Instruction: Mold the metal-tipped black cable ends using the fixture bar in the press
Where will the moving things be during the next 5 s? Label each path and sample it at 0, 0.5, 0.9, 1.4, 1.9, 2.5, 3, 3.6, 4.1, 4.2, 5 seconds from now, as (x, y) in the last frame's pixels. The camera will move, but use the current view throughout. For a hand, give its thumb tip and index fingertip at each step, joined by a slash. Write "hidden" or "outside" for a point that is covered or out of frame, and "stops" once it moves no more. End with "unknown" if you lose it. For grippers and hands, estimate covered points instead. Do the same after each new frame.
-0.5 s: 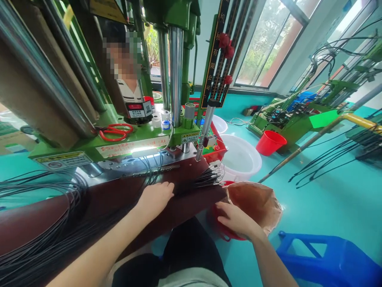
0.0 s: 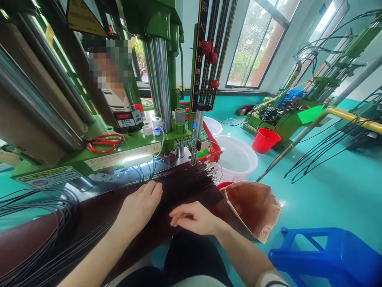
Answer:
metal fixture bar: (150, 179) (150, 179) (150, 179) (150, 179) (150, 179) (150, 179) (150, 179) (150, 179) (148, 179) (157, 181) (181, 180)
bunch of metal-tipped black cables: (164, 189) (168, 189) (165, 181) (166, 180) (173, 210) (196, 194) (179, 223) (178, 225) (152, 230) (151, 232) (162, 225)
left hand: (159, 192)/(158, 192) (161, 194)/(163, 191) (155, 192)/(152, 198) (160, 198)/(157, 209) (176, 226)/(180, 223) (184, 170)/(184, 170) (183, 221)/(184, 226) (183, 201)/(187, 208) (156, 201)/(157, 206) (156, 203)/(157, 208) unknown
right hand: (176, 223)/(168, 217) (179, 193)/(179, 176) (189, 182)/(185, 184) (185, 163)/(179, 155) (168, 198)/(162, 203) (203, 179)/(198, 182) (173, 215)/(160, 218) (168, 207)/(151, 201) (168, 178)/(163, 177) (177, 182)/(174, 182) (190, 189)/(185, 184)

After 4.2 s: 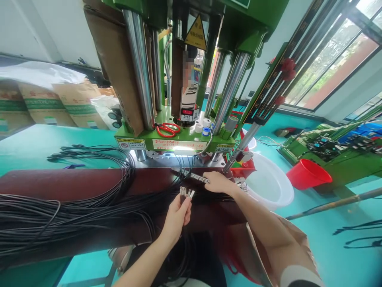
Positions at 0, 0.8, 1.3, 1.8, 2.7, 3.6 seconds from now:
metal fixture bar: (192, 176) (214, 184) (215, 184) (209, 182) (208, 182) (210, 185)
bunch of metal-tipped black cables: (182, 221) (191, 220) (196, 219) (198, 222) (197, 220) (199, 216)
right hand: (209, 185)/(206, 184) (222, 197)/(216, 189) (222, 197)/(217, 188) (217, 199)/(213, 190) stops

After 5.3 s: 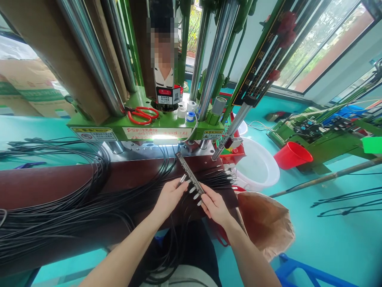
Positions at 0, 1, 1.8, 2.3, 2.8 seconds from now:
metal fixture bar: (192, 176) (191, 177) (192, 177) (182, 167) (173, 169)
bunch of metal-tipped black cables: (181, 213) (182, 214) (183, 213) (185, 196) (180, 197)
right hand: (203, 194)/(198, 183) (203, 194)/(197, 185) (206, 193)/(200, 185) (202, 169)/(196, 168) (184, 163)/(178, 165)

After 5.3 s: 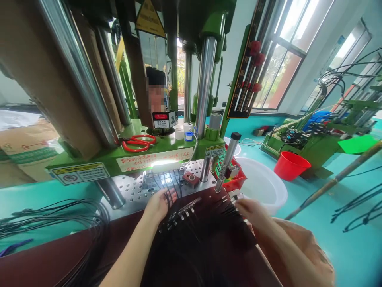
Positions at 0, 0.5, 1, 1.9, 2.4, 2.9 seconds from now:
metal fixture bar: hidden hidden hidden (169, 187) (176, 194) (172, 198)
metal fixture bar: (181, 211) (181, 211) (181, 211) (181, 211) (181, 211) (170, 216)
bunch of metal-tipped black cables: (171, 195) (169, 190) (177, 197) outside outside (47, 225)
left hand: (168, 190)/(168, 188) (171, 183)/(169, 180) (176, 184)/(183, 183) outside outside (74, 206)/(72, 219)

